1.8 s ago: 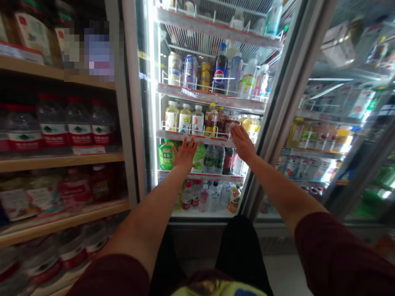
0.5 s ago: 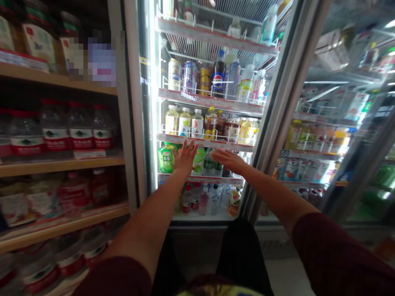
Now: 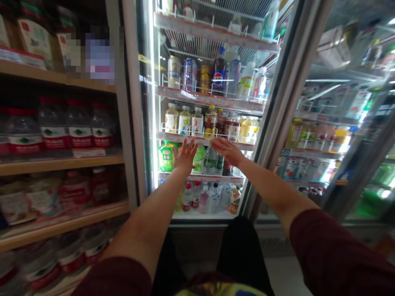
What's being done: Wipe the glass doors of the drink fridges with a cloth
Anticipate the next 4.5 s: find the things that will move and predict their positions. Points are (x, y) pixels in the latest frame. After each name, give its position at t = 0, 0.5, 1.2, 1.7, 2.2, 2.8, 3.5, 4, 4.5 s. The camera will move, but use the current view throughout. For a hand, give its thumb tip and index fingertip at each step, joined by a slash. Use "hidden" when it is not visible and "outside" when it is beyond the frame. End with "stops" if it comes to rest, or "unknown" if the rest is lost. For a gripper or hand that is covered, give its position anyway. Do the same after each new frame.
small beige cloth: (216, 145) (227, 132) (212, 160) (215, 144) (235, 131) (223, 151) (234, 133) (230, 141) (217, 154)
right hand: (222, 153)/(209, 146) (228, 144)/(218, 135) (221, 158)/(207, 155) (225, 151)/(210, 144) (231, 145)/(223, 134) (230, 156)/(219, 149) (232, 147)/(223, 136) (232, 152)/(222, 142) (226, 157)/(214, 152)

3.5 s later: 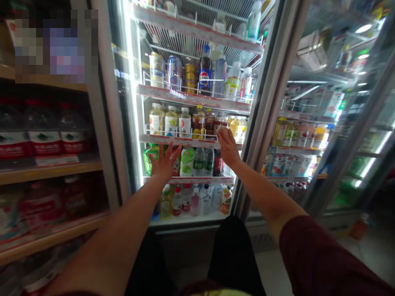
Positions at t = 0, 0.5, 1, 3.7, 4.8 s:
small beige cloth: (222, 134) (219, 143) (206, 156) (223, 117) (214, 166)
right hand: (221, 148)/(211, 137) (221, 153)/(211, 144) (215, 159)/(203, 154) (219, 134)/(209, 122) (223, 167)/(212, 167)

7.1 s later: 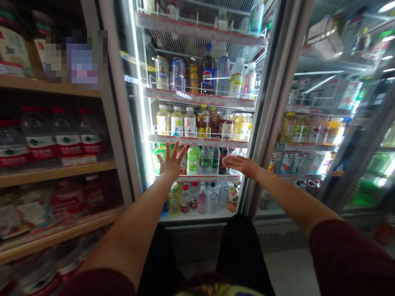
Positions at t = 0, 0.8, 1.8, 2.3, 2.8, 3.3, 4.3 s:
small beige cloth: (228, 161) (210, 156) (214, 148) (227, 133) (221, 145) (224, 136) (210, 142)
right hand: (235, 164)/(225, 164) (219, 157)/(207, 154) (219, 155)/(208, 151) (225, 146)/(217, 138) (227, 152)/(216, 147) (225, 149)/(216, 141) (217, 148)/(203, 143)

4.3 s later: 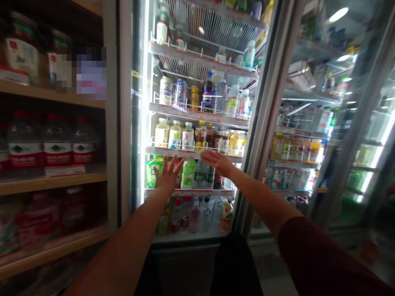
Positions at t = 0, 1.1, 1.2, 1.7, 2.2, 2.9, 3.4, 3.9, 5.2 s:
small beige cloth: (207, 156) (219, 156) (213, 176) (218, 180) (217, 172) (204, 157) (198, 156) (192, 171) (174, 187)
left hand: (176, 181)/(183, 160) (176, 182)/(183, 160) (176, 182)/(183, 160) (175, 182)/(183, 160) (175, 181)/(183, 161) (175, 181)/(184, 160) (177, 180)/(184, 160) (195, 184)/(201, 171) (179, 194)/(182, 183)
right hand: (214, 162)/(201, 157) (225, 165)/(214, 158) (223, 175)/(211, 174) (226, 182)/(214, 179) (225, 176)/(213, 174) (214, 161)/(202, 155) (205, 164)/(191, 155) (209, 176)/(204, 158) (213, 191)/(214, 166)

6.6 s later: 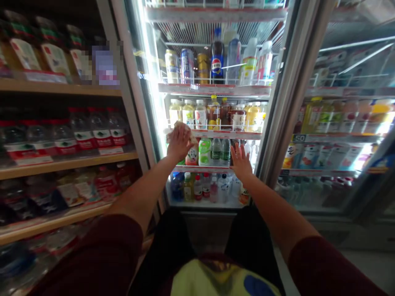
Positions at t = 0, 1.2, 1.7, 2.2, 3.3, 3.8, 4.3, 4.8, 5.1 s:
small beige cloth: (181, 134) (178, 128) (184, 140) (192, 148) (229, 115) (223, 118) (211, 140) (214, 152) (227, 122)
left hand: (192, 145)/(190, 133) (191, 139)/(188, 128) (192, 149)/(192, 139) (204, 156)/(203, 143) (185, 149)/(181, 138) stops
right hand: (231, 167)/(230, 148) (231, 169)/(229, 148) (233, 166)/(227, 149) (222, 153)/(221, 143) (228, 127)/(220, 117) (222, 132)/(215, 123) (218, 143)/(209, 138) (219, 150)/(209, 145) (223, 135)/(218, 125)

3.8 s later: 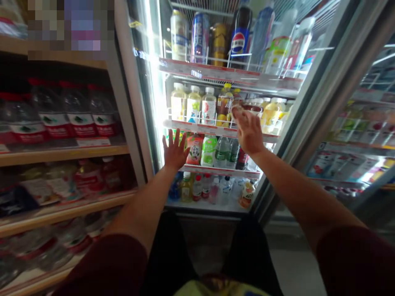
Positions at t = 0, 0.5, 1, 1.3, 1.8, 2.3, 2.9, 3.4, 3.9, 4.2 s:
small beige cloth: (239, 114) (222, 139) (223, 154) (244, 119) (224, 143) (216, 164) (238, 133) (246, 122) (231, 130) (229, 123)
right hand: (236, 131)/(228, 119) (229, 144)/(219, 136) (230, 152)/(219, 145) (237, 135)/(232, 121) (229, 150)/(220, 140) (223, 159)/(210, 155) (239, 145)/(230, 134) (241, 140)/(234, 126) (234, 140)/(225, 129) (232, 134)/(223, 123)

